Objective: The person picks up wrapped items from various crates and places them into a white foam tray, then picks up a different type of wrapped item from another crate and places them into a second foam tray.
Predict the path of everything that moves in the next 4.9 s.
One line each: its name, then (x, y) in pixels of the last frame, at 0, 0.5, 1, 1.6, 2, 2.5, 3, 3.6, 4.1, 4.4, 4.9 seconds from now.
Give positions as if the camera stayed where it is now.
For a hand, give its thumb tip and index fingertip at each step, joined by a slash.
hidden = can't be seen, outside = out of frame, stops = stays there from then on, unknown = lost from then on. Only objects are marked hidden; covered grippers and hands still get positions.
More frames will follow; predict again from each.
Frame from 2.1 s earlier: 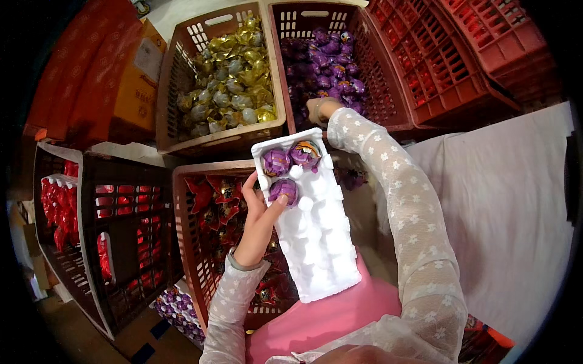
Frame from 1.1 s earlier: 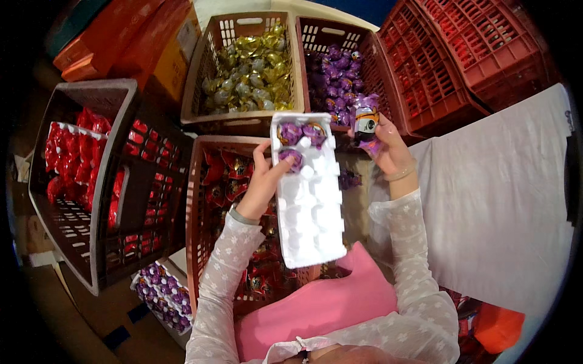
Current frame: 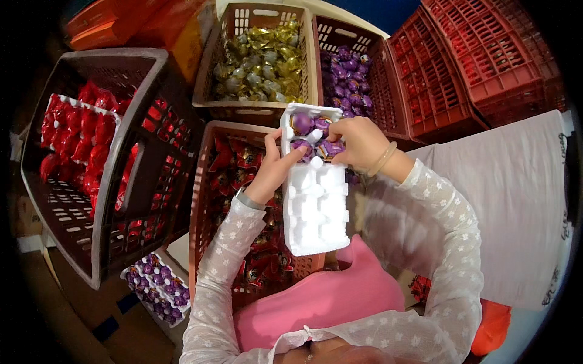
white foam tray: (315, 178) (314, 182) (311, 179) (300, 184) (310, 180) (311, 178) (313, 184) (315, 184) (311, 181) (311, 180) (319, 178)
purple wrapped egg: (330, 149) (321, 154) (322, 154) (314, 167) (325, 157) hidden hidden hidden (325, 158) (325, 160) (332, 153)
purple wrapped egg: hidden hidden hidden hidden (339, 81) (319, 164) (303, 170) (307, 171) (301, 183) (301, 186) (308, 177)
left hand: (303, 146)/(285, 131) (300, 150)/(284, 134) (289, 167)/(280, 147) (280, 183)/(263, 162) (288, 171)/(269, 142) (279, 157)/(288, 155) (299, 167)/(286, 153) (304, 176)/(291, 156) (302, 183)/(279, 163) (303, 186)/(279, 164) (310, 178)/(289, 155)
right hand: (338, 159)/(335, 140) (327, 163)/(325, 149) (349, 87)/(349, 91) (307, 101)/(309, 96) (343, 76)/(338, 80) (333, 174)/(324, 153) (306, 177)/(300, 157) (308, 175)/(307, 161) (331, 92)/(332, 92) (322, 101)/(327, 96) (339, 105)/(348, 103)

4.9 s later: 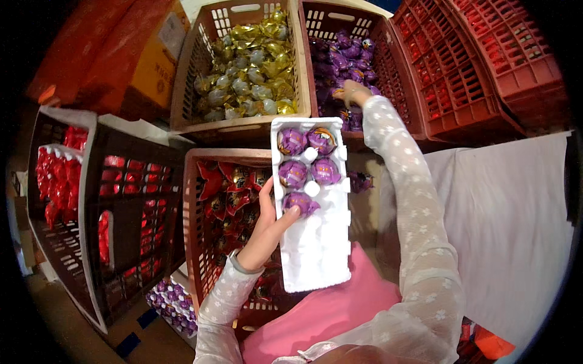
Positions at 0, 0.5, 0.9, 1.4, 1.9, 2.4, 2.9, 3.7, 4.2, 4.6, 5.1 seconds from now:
purple wrapped egg: (325, 171) (317, 165) (318, 167) (320, 166) (316, 165) (316, 175) (316, 179) (322, 177) (317, 172) (322, 167) (323, 165)
purple wrapped egg: (299, 204) (293, 195) (299, 195) (299, 194) (295, 195) (290, 210) (289, 215) (295, 213) (291, 206) (296, 198) (299, 194)
purple wrapped egg: (339, 94) (344, 191) (328, 201) (327, 198) (321, 197) (321, 207) (321, 211) (328, 209) (322, 203) (326, 197) (327, 191)
purple wrapped egg: hidden hidden hidden hidden hidden hidden hidden hidden (336, 105) (378, 122) (303, 239)
left hand: (299, 208)/(277, 177) (291, 203)/(277, 182) (292, 202)/(280, 182) (296, 200)/(282, 181) (293, 202)/(280, 182) (286, 217)/(271, 190) (287, 224)/(268, 196) (290, 221)/(271, 191) (284, 221)/(264, 193) (286, 213)/(274, 191) (284, 217)/(274, 193)
right hand: (336, 100)/(347, 96) (361, 200)/(351, 159) (334, 202)/(333, 180) (335, 202)/(327, 189) (327, 193)/(326, 179) (358, 115)/(352, 111) (338, 121)/(337, 120) (337, 110)/(340, 108) (329, 102)/(334, 102) (403, 125)/(375, 115) (324, 244)/(304, 229)

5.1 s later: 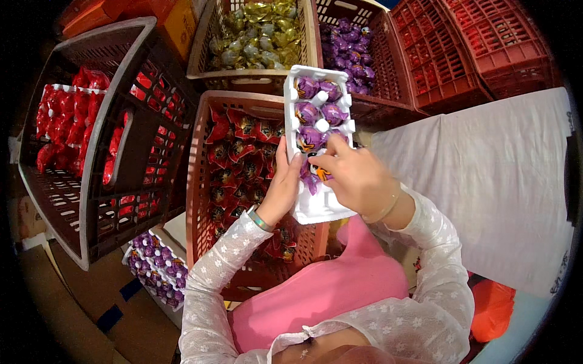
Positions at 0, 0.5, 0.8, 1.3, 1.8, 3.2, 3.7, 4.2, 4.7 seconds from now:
white foam tray: (320, 144) (320, 144) (319, 145) (312, 148) (317, 154) (321, 143) (321, 145) (311, 147) (309, 154)
purple wrapped egg: (334, 114) (334, 115) (332, 116) (325, 122) (332, 135) (334, 113) (333, 114) (323, 121) (323, 135)
purple wrapped egg: (310, 138) (309, 138) (308, 139) (300, 150) (306, 163) (309, 137) (307, 139) (297, 148) (298, 163)
purple wrapped egg: (336, 137) (335, 141) (333, 143) (328, 151) (336, 161) (335, 137) (335, 140) (326, 149) (327, 162)
purple wrapped egg: (315, 173) (310, 176) (307, 177) (302, 179) (307, 189) (311, 168) (308, 170) (299, 178) (303, 190)
purple wrapped egg: hidden hidden hidden hidden hidden (339, 168) (331, 171) (328, 177) (330, 188)
left hand: (296, 156)/(285, 139) (308, 170)/(287, 138) (307, 175)/(285, 139) (308, 185)/(279, 146) (306, 196)/(276, 154) (312, 163)/(289, 138) (312, 166)/(288, 138) (302, 178)/(278, 146) (303, 193)/(274, 157)
right hand: (334, 179)/(318, 162) (294, 165)/(290, 151) (309, 174)/(292, 148) (352, 57)/(350, 56) (339, 83)/(333, 70) (345, 175)/(342, 162) (339, 172)/(338, 166) (356, 55)/(354, 61) (346, 92)/(345, 88)

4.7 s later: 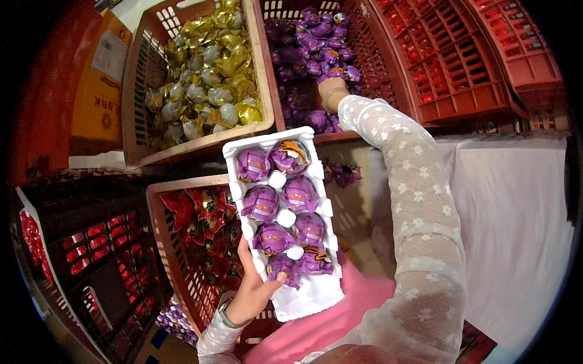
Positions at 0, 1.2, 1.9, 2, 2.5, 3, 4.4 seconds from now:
white foam tray: (285, 223) (292, 228) (287, 238) (287, 234) (287, 227) (285, 220) (289, 232)
purple wrapped egg: (300, 194) (304, 182) (300, 190) (301, 188) (297, 181) (301, 187) (303, 184)
purple wrapped egg: (274, 238) (276, 216) (273, 221) (273, 219) (268, 218) (272, 231) (275, 215)
purple wrapped egg: (309, 228) (312, 214) (308, 221) (308, 219) (308, 221) (309, 223) (311, 215)
purple wrapped egg: (283, 269) (286, 247) (281, 253) (280, 251) (279, 251) (280, 264) (283, 246)
purple wrapped egg: (314, 261) (316, 241) (313, 247) (313, 245) (308, 251) (313, 257) (317, 242)
purple wrapped egg: hidden (311, 297) (286, 296) (282, 290) (286, 279) (285, 290) (291, 272)
purple wrapped egg: hidden hidden hidden hidden hidden (323, 77) (338, 279)
left hand: (284, 275)/(247, 233) (259, 257)/(259, 225) (296, 288)/(245, 237) (289, 283)/(245, 237) (280, 283)/(248, 235) (289, 300)/(257, 245) (294, 276)/(270, 232)
right hand: (328, 101)/(327, 95) (322, 308)/(315, 283) (298, 306)/(295, 299) (294, 298)/(284, 289) (283, 266)/(277, 256) (328, 83)/(325, 75) (338, 290)/(339, 269)

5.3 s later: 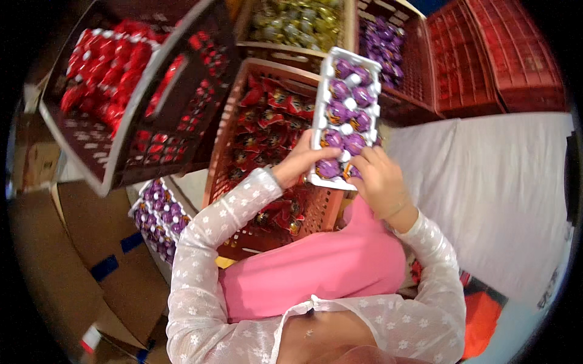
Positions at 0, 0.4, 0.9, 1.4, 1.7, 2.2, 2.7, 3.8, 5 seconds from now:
white foam tray: (345, 118) (322, 134) (76, 222) (160, 235) (161, 228) (139, 241) stops
white foam tray: hidden hidden hidden hidden hidden hidden hidden (212, 208) (235, 182)
purple wrapped egg: (363, 96) (352, 103) (102, 126) (157, 211) (160, 207) hidden hidden hidden hidden
purple wrapped egg: (337, 113) (302, 129) (69, 300) (133, 260) (136, 247) hidden hidden hidden hidden
purple wrapped egg: (361, 121) (345, 137) (138, 191) (168, 222) (172, 220) hidden hidden hidden hidden
purple wrapped egg: (332, 140) (291, 170) (89, 338) (146, 267) (149, 258) hidden hidden hidden hidden
purple wrapped egg: (354, 143) (334, 170) (162, 240) (179, 235) (181, 234) hidden hidden hidden hidden
purple wrapped egg: (328, 167) (281, 205) (99, 359) (158, 277) (158, 269) hidden hidden hidden hidden
purple wrapped egg: (354, 169) (324, 207) (115, 345) (165, 268) (166, 263) hidden hidden hidden hidden
orange crate of red wrapped eggs: (273, 155) (273, 155) (273, 155) (273, 155) (273, 155) (273, 155) (273, 155) (273, 155) (287, 151)
left hand: (338, 152)/(331, 132) (303, 191)/(303, 141) (131, 307)/(86, 254) (172, 261)/(169, 249) (169, 260)/(156, 249) (168, 315)/(177, 315) (233, 178)/(240, 152) (197, 241)/(187, 209) (212, 227)/(219, 202)
right hand: (353, 179)/(356, 166) (417, 153)/(424, 118) (104, 235)/(81, 154) (156, 233)/(148, 217) (193, 237)/(184, 230) unknown

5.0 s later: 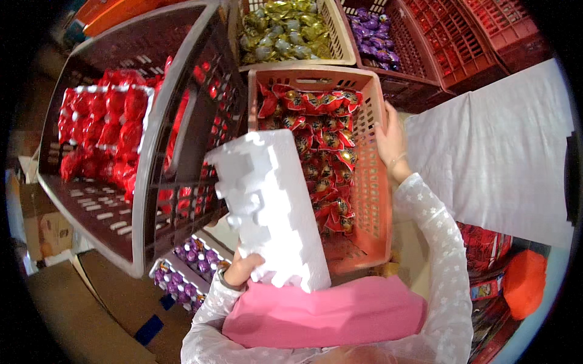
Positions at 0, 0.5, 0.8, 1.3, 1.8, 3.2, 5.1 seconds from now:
white foam tray: (271, 209) (276, 244) (277, 256) (295, 263) (288, 286) (269, 258) (281, 270)
red and gold wrapped egg: (344, 101) (333, 95) (330, 105) (240, 229) (248, 243) (216, 214) (239, 225)
red and gold wrapped egg: hidden hidden hidden hidden hidden (320, 90) (269, 208)
left hand: (259, 262)/(259, 234) (276, 275)/(242, 240) (249, 265)/(214, 233) (261, 244)/(217, 209) (273, 239)/(238, 202) (209, 222)/(211, 207) (229, 227)/(229, 207)
right hand: (378, 121)/(382, 105) (333, 103)/(320, 86) (325, 108)/(324, 85) (250, 228)/(238, 197) (267, 230)/(249, 212) (328, 106)/(328, 89) (324, 182)/(311, 169)

